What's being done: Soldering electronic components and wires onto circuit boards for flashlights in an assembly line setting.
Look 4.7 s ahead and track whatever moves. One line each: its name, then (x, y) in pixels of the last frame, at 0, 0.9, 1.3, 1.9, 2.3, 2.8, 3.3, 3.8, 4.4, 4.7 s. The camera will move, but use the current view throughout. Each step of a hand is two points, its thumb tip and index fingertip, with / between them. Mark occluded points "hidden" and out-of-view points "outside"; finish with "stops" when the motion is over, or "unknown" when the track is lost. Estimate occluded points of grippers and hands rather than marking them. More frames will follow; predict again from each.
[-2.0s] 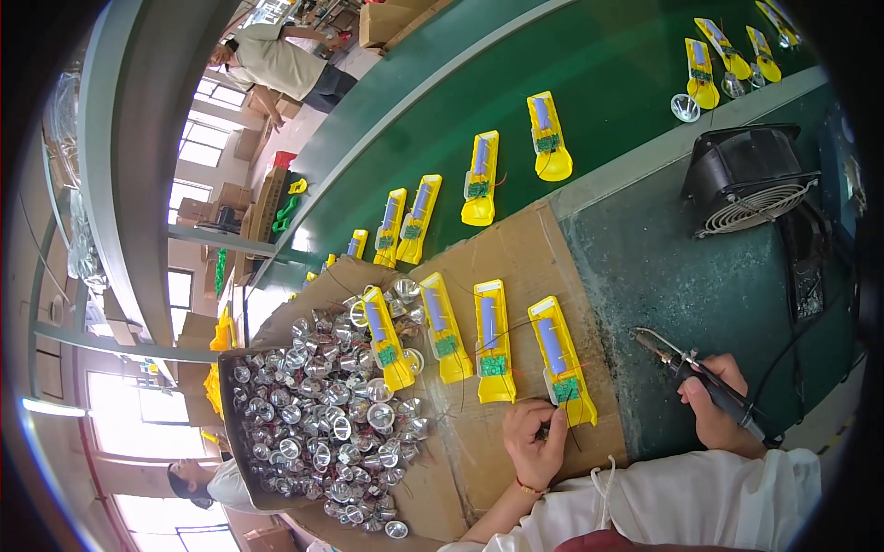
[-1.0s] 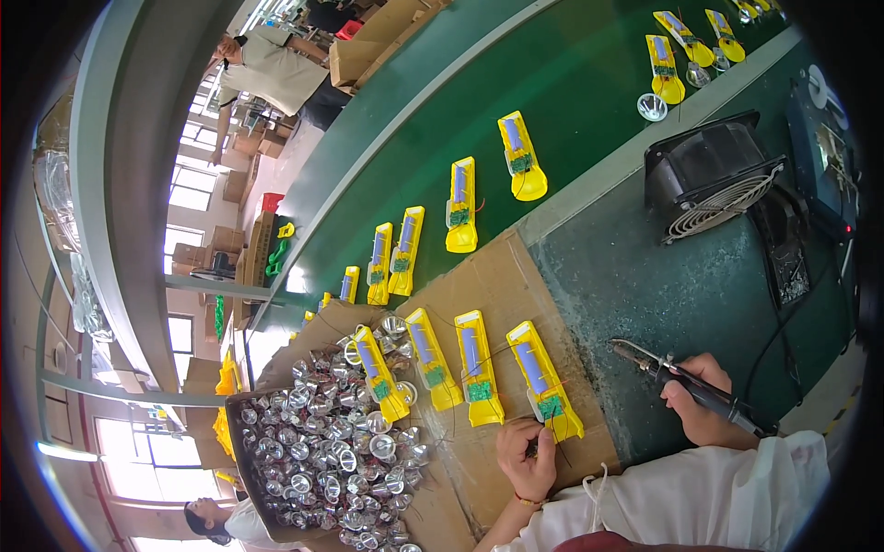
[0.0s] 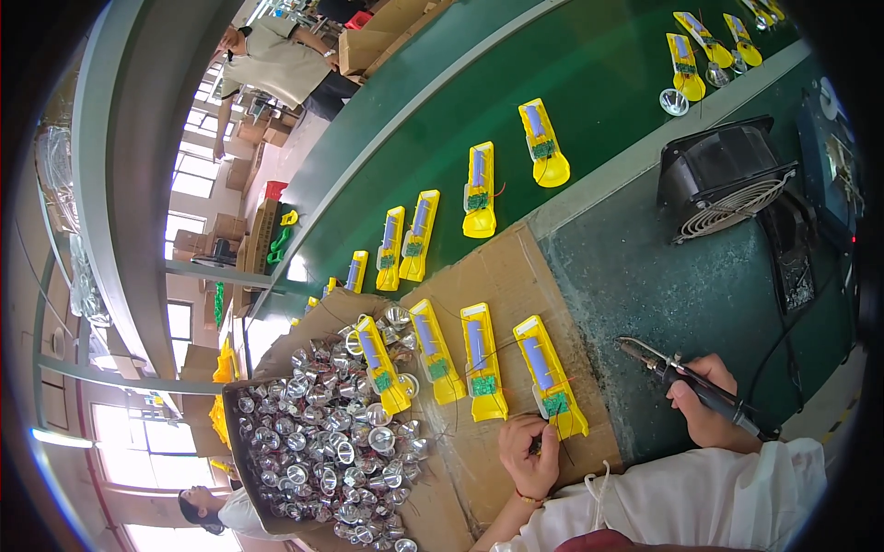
soldering iron: (696, 385) (702, 386) (688, 385) (693, 385) (689, 382) (686, 400) (684, 400) (693, 387) (698, 374) (696, 373)
yellow flashlight housing with circuit board: (548, 375) (548, 375) (548, 375) (552, 375) (570, 375) (633, 61) (663, 67) stops
yellow flashlight housing with circuit board: (543, 142) (543, 142) (543, 142) (543, 142) (543, 142) (543, 142) (543, 142) (552, 149) (333, 367) (338, 366)
yellow flashlight housing with circuit board: (479, 189) (479, 189) (479, 189) (479, 189) (479, 189) (479, 189) (513, 149) (511, 153) (311, 374) (319, 373)
silver reflector cup: (535, 444) (539, 439) (535, 450) hidden hidden hidden (627, 105) stops
left hand: (551, 424)/(547, 427) (547, 420)/(546, 423) (549, 426)/(545, 427) (551, 419)/(541, 417) (538, 413)/(530, 422) (601, 96)/(580, 106) (526, 191)/(531, 175) (539, 171)/(534, 174) (337, 389)/(335, 392) (341, 384)/(327, 380)
right hand: (676, 383)/(683, 374) (673, 385)/(682, 373) (671, 384)/(680, 376) (666, 379)/(675, 370) (666, 386)/(673, 376) (663, 401)/(670, 386) (658, 402)/(668, 384) (672, 390)/(681, 375) (681, 376)/(688, 368) (678, 374)/(686, 364)

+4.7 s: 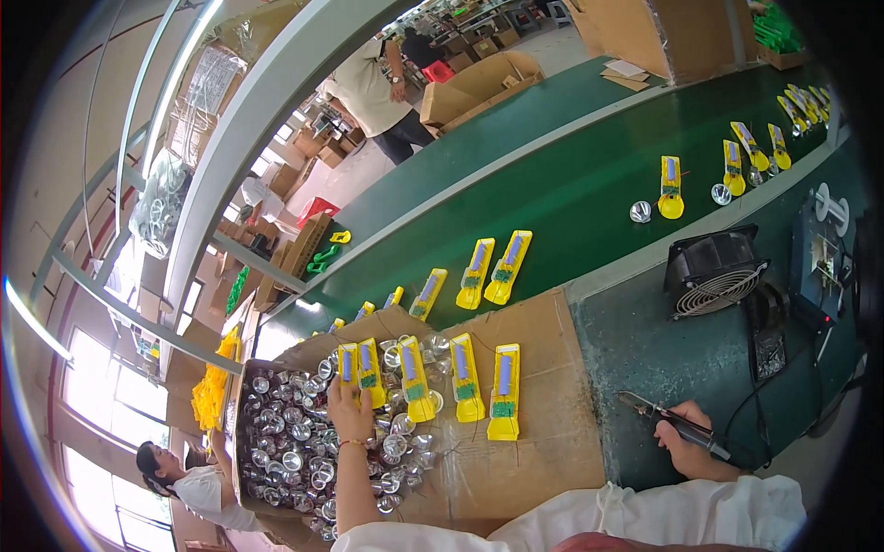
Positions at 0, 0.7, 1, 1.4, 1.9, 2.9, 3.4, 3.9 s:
yellow flashlight housing with circuit board: (504, 392) (530, 408) (546, 437) stops
left hand: (365, 390)/(353, 384) (543, 382)/(533, 350) (493, 385)/(466, 351) (330, 456)/(303, 448) (361, 454)/(331, 444) stops

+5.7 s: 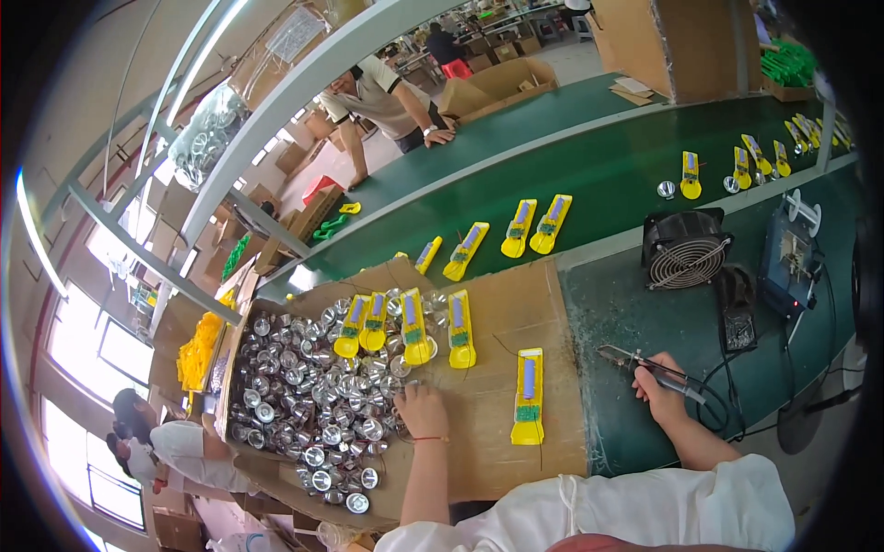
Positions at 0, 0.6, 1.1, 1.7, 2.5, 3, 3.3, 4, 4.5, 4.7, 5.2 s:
soldering iron: (655, 371) (653, 369) (651, 367) (612, 435) (601, 429) (632, 394) (636, 386) (672, 389) (662, 395) stops
silver reflector cup: hidden hidden (409, 384) (510, 448) hidden hidden hidden (501, 446) stops
left hand: (432, 394)/(431, 391) (429, 399)/(427, 400) (437, 392)/(435, 394) (518, 420)/(521, 421) (527, 420)/(524, 424) (543, 418)/(537, 425) (537, 420)/(531, 423) (224, 370)/(226, 374) (236, 330)/(219, 316) (300, 281)/(273, 262) (472, 392)/(474, 351)

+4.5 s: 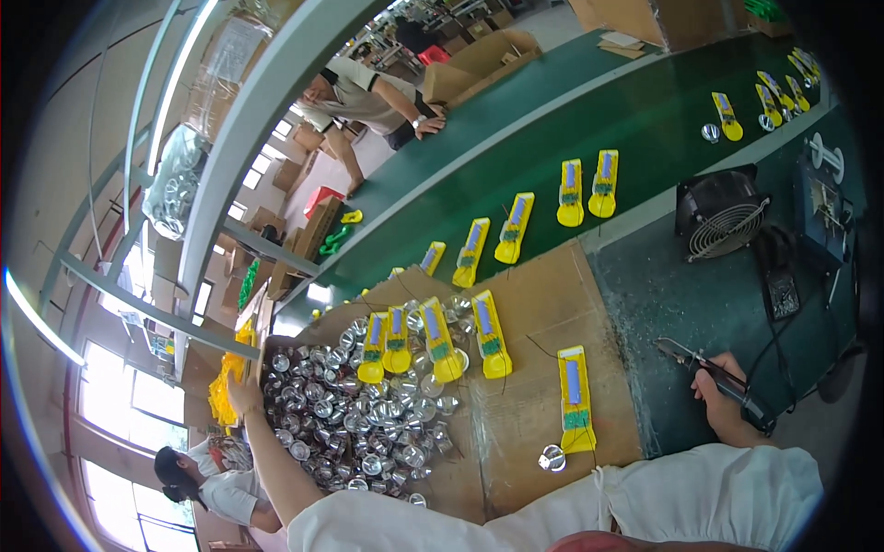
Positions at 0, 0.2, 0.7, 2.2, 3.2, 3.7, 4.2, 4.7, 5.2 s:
soldering iron: (714, 377) (713, 373) (715, 377) (713, 378) (716, 378) (715, 375) (716, 376) (711, 371) (681, 422)
left hand: (256, 369)/(236, 358) (312, 308)/(281, 292) (515, 406)/(511, 362) (577, 446)/(574, 429) (577, 441)/(574, 430) (575, 440)/(573, 431) (574, 438)/(571, 432) (554, 437)/(550, 434) (561, 426)/(557, 425)
right hand: (702, 370)/(705, 368) (700, 369)/(704, 367) (697, 370)/(702, 367) (696, 370)/(700, 369) (698, 369)/(702, 367) (699, 367)/(703, 367) (699, 366)/(703, 367) (697, 369)/(701, 365) (659, 423)/(665, 411)

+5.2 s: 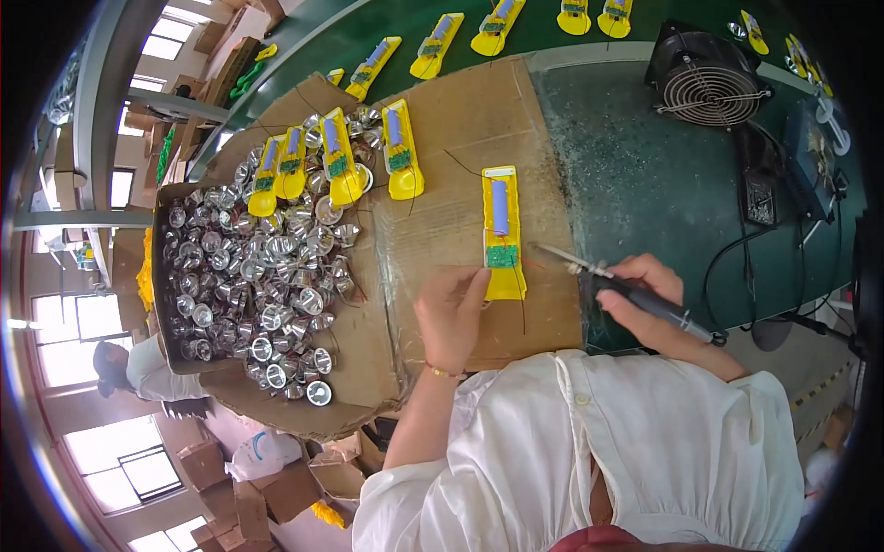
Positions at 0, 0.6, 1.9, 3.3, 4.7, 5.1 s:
soldering iron: (633, 294) (604, 292) (617, 299) (627, 291) (686, 255) (695, 262)
yellow flashlight housing with circuit board: (616, 17) (616, 17) (616, 17) (616, 17) (616, 17) outside
yellow flashlight housing with circuit board: (575, 15) (575, 15) (575, 15) (575, 15) (575, 15) outside
silver reflector cup: hidden (459, 287) (471, 292) (472, 283) outside outside
left hand: (481, 273)/(476, 271) (494, 270)/(473, 251) (474, 293)/(462, 280) (495, 274)/(489, 274) (644, 13)/outside (638, 24)/(629, 21)
right hand: (605, 289)/(613, 274) (572, 288)/(585, 281) (590, 293)/(602, 285) (595, 287)/(605, 277) (669, 259)/(688, 242) (670, 254)/(685, 242)

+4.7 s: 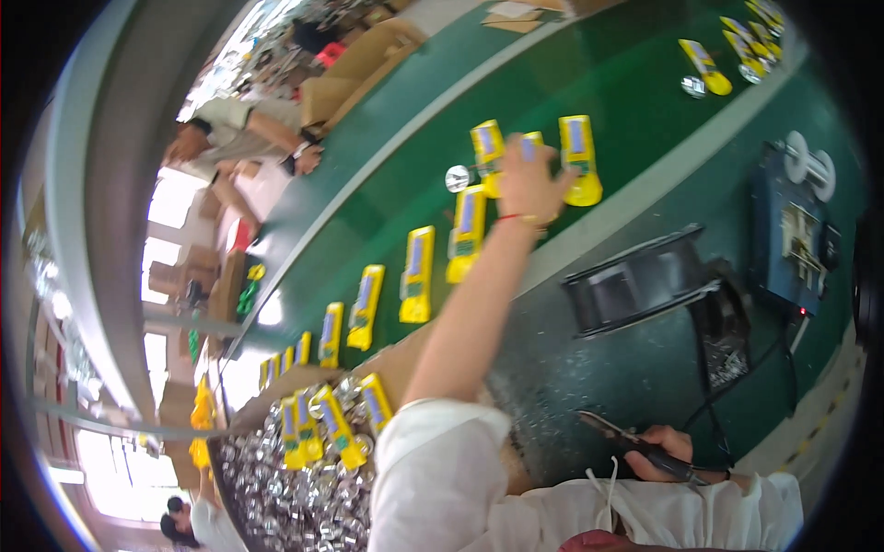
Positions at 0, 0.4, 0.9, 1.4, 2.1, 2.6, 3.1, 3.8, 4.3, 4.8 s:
soldering iron: (649, 451) (661, 451) (664, 432) (665, 440) (671, 445) (670, 415) (675, 425) (679, 413) (667, 425) (617, 481)
yellow flashlight housing with circuit board: (579, 159) (586, 157) (401, 333) (288, 432) stops
yellow flashlight housing with circuit board: (532, 155) (546, 156) (373, 331) (279, 445) (290, 449) stops
yellow flashlight housing with circuit board: (467, 232) (467, 232) (467, 232) (467, 232) (495, 230) (286, 416) (269, 424) (467, 438) stops
yellow flashlight housing with circuit board: (417, 273) (417, 273) (417, 273) (417, 273) (463, 236) (268, 428) (271, 432) (275, 439) stops
left hand: (577, 163)/(558, 147) (576, 176)/(567, 173) (386, 368)/(383, 365) (278, 429)/(269, 425) (473, 256)/(471, 254) (288, 436)/(288, 434) (276, 446)/(278, 447) (425, 482)/(406, 471) (328, 496)/(306, 487) (409, 503)/(395, 503)
right hand: (632, 459)/(650, 440) (634, 453)/(651, 435) (650, 438)/(660, 425) (651, 442)/(661, 431) (647, 442)/(659, 432) (663, 417)/(669, 407) (664, 424)/(672, 414) (669, 414)/(672, 403) (661, 424)/(662, 416) (594, 479)/(600, 467)

